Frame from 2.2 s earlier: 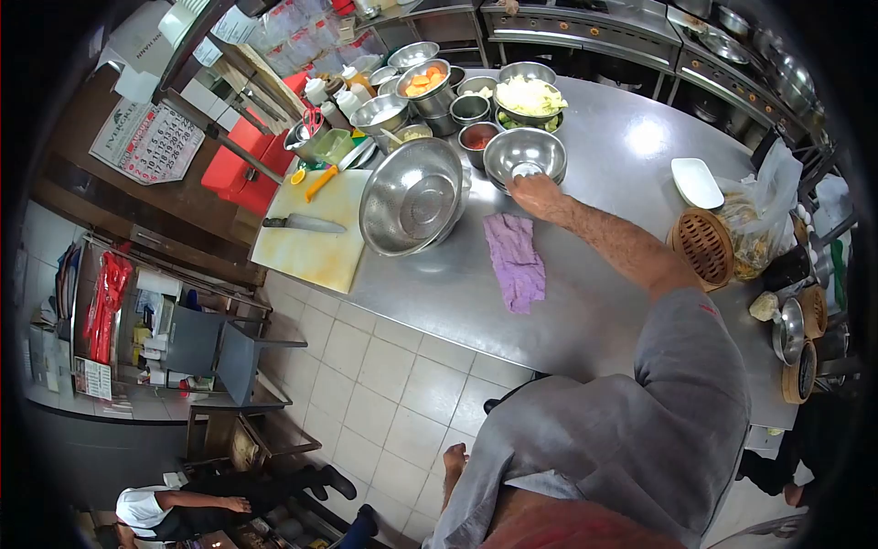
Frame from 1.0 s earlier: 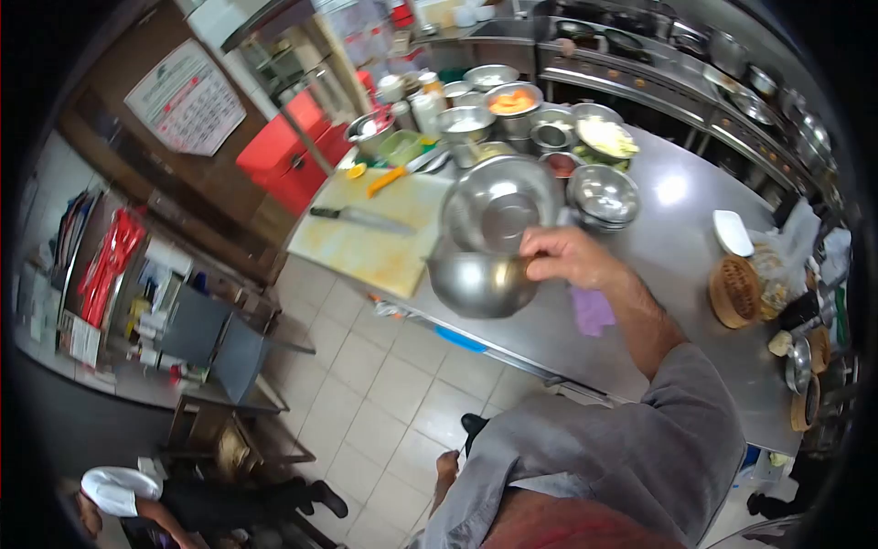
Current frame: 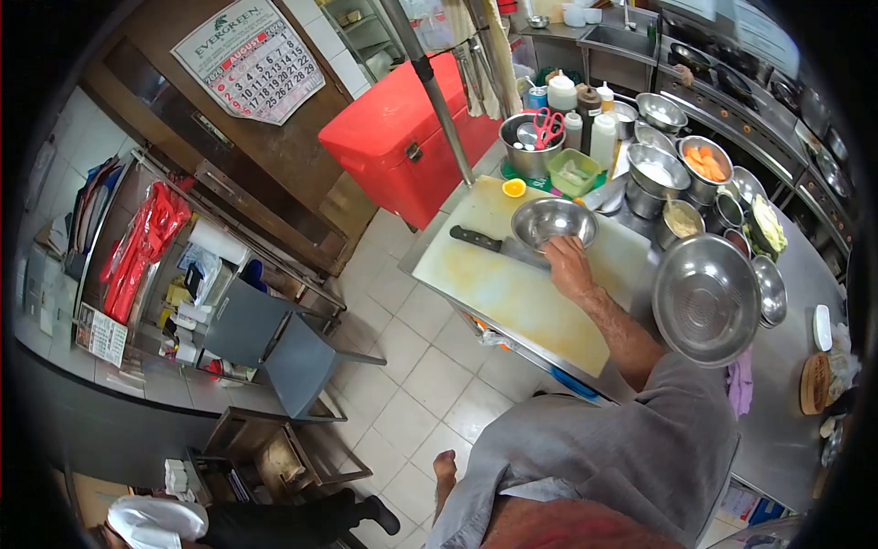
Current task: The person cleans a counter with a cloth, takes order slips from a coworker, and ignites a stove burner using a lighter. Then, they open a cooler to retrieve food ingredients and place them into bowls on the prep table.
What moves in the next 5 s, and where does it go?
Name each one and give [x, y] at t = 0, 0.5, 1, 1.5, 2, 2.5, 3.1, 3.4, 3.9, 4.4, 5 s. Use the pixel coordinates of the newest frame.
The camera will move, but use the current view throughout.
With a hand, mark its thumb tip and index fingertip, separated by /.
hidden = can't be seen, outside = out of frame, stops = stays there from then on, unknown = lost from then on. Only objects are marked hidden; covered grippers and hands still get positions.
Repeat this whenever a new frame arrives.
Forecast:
small steel mixing bowl: [553, 225] [519, 221] [515, 218] [515, 218] [515, 218] [515, 218] hidden hidden hidden hidden hidden
left hand: [455, 453]/[456, 457] [386, 402]/[381, 404] [338, 275]/[340, 277] [311, 285]/[311, 287] [315, 174]/[317, 175] [356, 127]/[360, 123] [424, 89]/[427, 91] [461, 81]/[464, 83] [503, 80]/[503, 82] [587, 85]/[589, 87] [616, 99]/[615, 100]
right hand: [554, 258]/[547, 251] [491, 250]/[488, 243] [425, 186]/[420, 161] [336, 120]/[330, 111] [383, 80]/[385, 69] [389, 78]/[398, 68] [410, 77]/[412, 74] [412, 87]/[410, 87] [406, 96]/[399, 99] [533, 31]/[534, 28] [698, 75]/[706, 78]

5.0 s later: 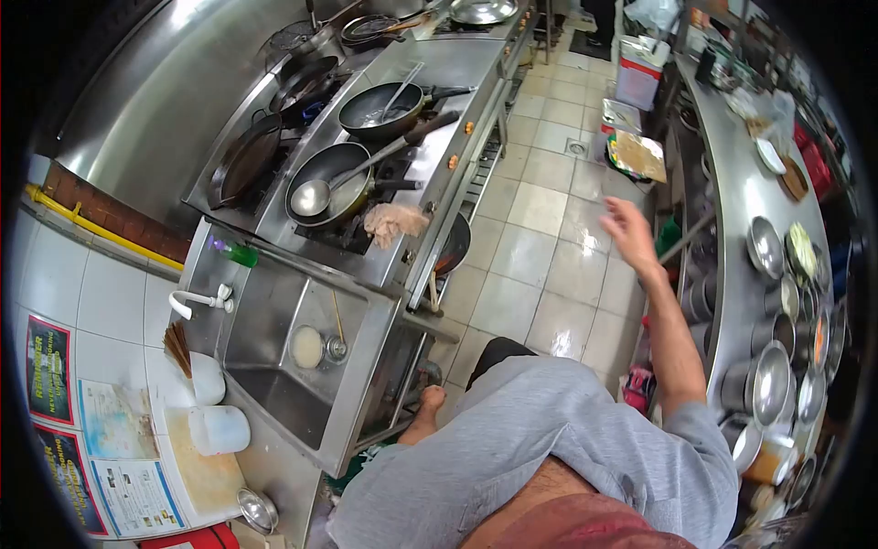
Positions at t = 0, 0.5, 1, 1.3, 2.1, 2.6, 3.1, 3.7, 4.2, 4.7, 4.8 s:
yellow wok with black handle and slotted spoon: [381, 111] [381, 111] [381, 108] [392, 99] [448, 49] stops
left hand: [446, 392]/[444, 391] [465, 258]/[464, 259] [504, 272]/[502, 280] [504, 231]/[504, 239] [502, 185]/[500, 187] [546, 192]/[543, 195] [521, 213]/[518, 215] [495, 261]/[491, 266] [451, 211]/[446, 212] [421, 182]/[415, 189] [419, 184]/[414, 190]
right hand: [606, 222]/[609, 203] [485, 91]/[481, 76] [465, 104]/[465, 105] [475, 103]/[471, 105] [495, 59]/[498, 65] [583, 154]/[579, 162] [567, 199]/[561, 205] [569, 211]/[564, 217] [556, 218]/[551, 222] [551, 204]/[547, 208] [552, 202]/[548, 206]

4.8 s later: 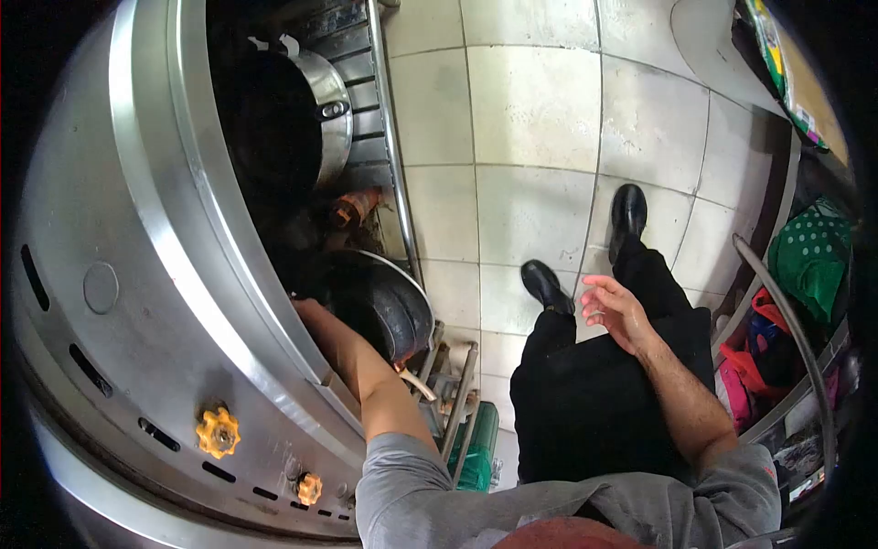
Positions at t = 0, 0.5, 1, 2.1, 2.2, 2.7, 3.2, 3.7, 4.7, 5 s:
small frying pan with wooden handle: hidden [341, 301] [480, 215] hidden hidden hidden hidden [156, 501] stops
left hand: [272, 283]/[277, 288] [348, 256]/[347, 260] [606, 377]/[609, 377] unknown
right hand: [600, 286]/[586, 281] [591, 295]/[577, 286] [621, 469]/[624, 426] unknown

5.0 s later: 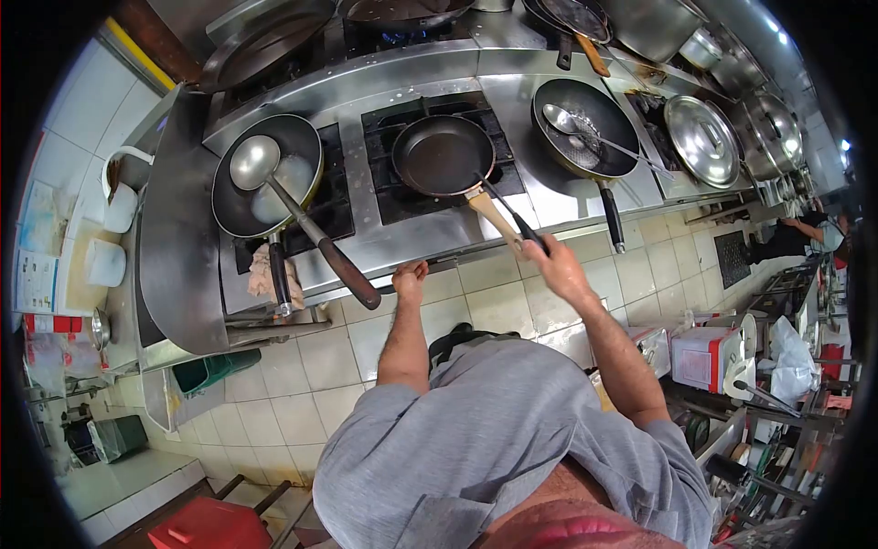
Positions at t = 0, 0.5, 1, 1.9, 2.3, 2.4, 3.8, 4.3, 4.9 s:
small frying pan with wooden handle: [443, 155] [444, 155] [432, 144] [434, 137] [437, 140] stops
long black lighter: [519, 221] [530, 207] [487, 192] [475, 175] [482, 179] [489, 178] [480, 177] [470, 177] [549, 224]
left hand: [414, 259]/[414, 259] [498, 205]/[513, 217] [477, 223]/[464, 220] [465, 220]/[456, 216] [470, 221]/[460, 217] [473, 220]/[464, 216] [412, 256]/[421, 258] [413, 256]/[424, 259] [427, 273]/[439, 280]
right hand: [526, 244]/[537, 248] [547, 226]/[562, 225] [493, 200]/[505, 198] [488, 190]/[490, 191] [494, 192]/[498, 192] [499, 193]/[504, 192] [489, 195]/[493, 192] [481, 189]/[485, 189] [556, 252]/[557, 243]

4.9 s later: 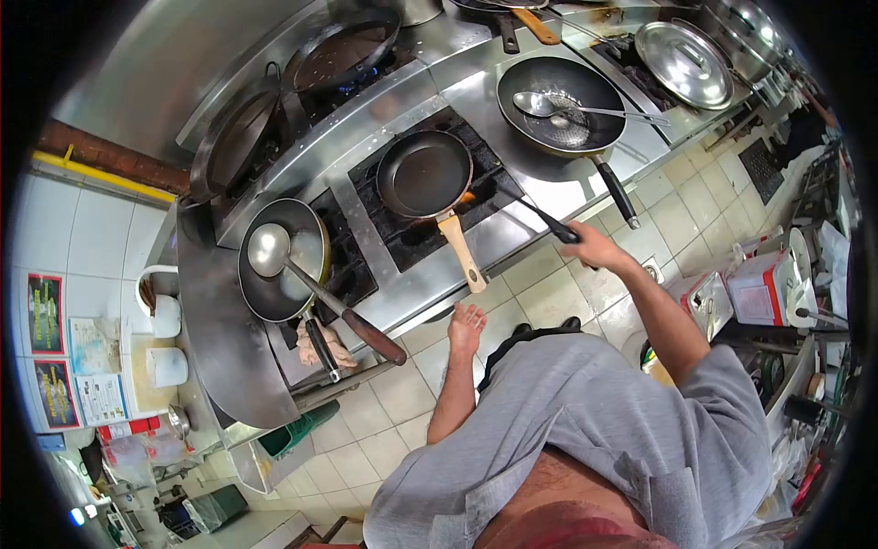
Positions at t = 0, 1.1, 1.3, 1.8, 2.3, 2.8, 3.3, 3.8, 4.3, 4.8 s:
long black lighter: [551, 224] [687, 367] [698, 384] [719, 450] [680, 545] [680, 536] stops
left hand: [456, 302]/[471, 304] [446, 282]/[434, 288] [451, 282]/[436, 291] [486, 292]/[480, 282] [609, 385]/[609, 364] [582, 386]/[582, 369] [671, 452]/[679, 440] [663, 502]/[670, 497] outside outside
right hand: [564, 253]/[566, 240] [676, 386]/[683, 375] [685, 404]/[691, 399] [710, 459]/[725, 461] [669, 545]/outside outside outside outside outside outside

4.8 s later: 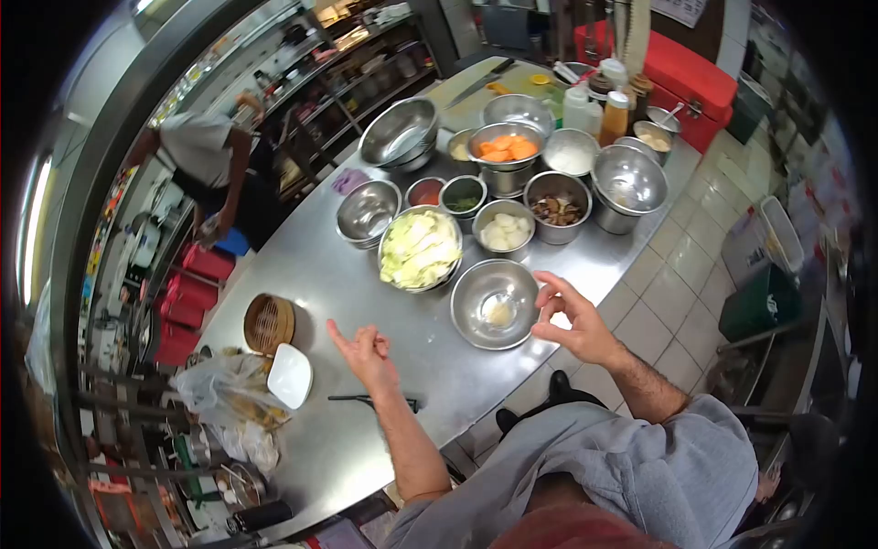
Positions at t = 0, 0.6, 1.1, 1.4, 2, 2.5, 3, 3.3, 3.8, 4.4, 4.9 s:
red cooler lid: [679, 69] [679, 69] [679, 69] [679, 69] [679, 69] [683, 72] [689, 23] [676, 28] [664, 43] [663, 44] [673, 50]
left hand: [370, 328]/[332, 322] [578, 169]/[519, 172] [709, 149]/[692, 131] [736, 122]/[727, 108] [739, 108]/[732, 98] [730, 101]/[726, 92] [736, 61]/[743, 52] [734, 57]/[743, 52] [726, 60]/[736, 64] stops
right hand: [538, 332]/[535, 274] [769, 257]/[772, 245] [749, 187]/[748, 179] [760, 169]/[758, 169] [748, 100]/[742, 105] [735, 87]/[727, 92] [759, 73]/[753, 57] [724, 77]/[717, 72] [691, 90]/[680, 78] [678, 85]/[674, 85] [667, 73]/[664, 74]

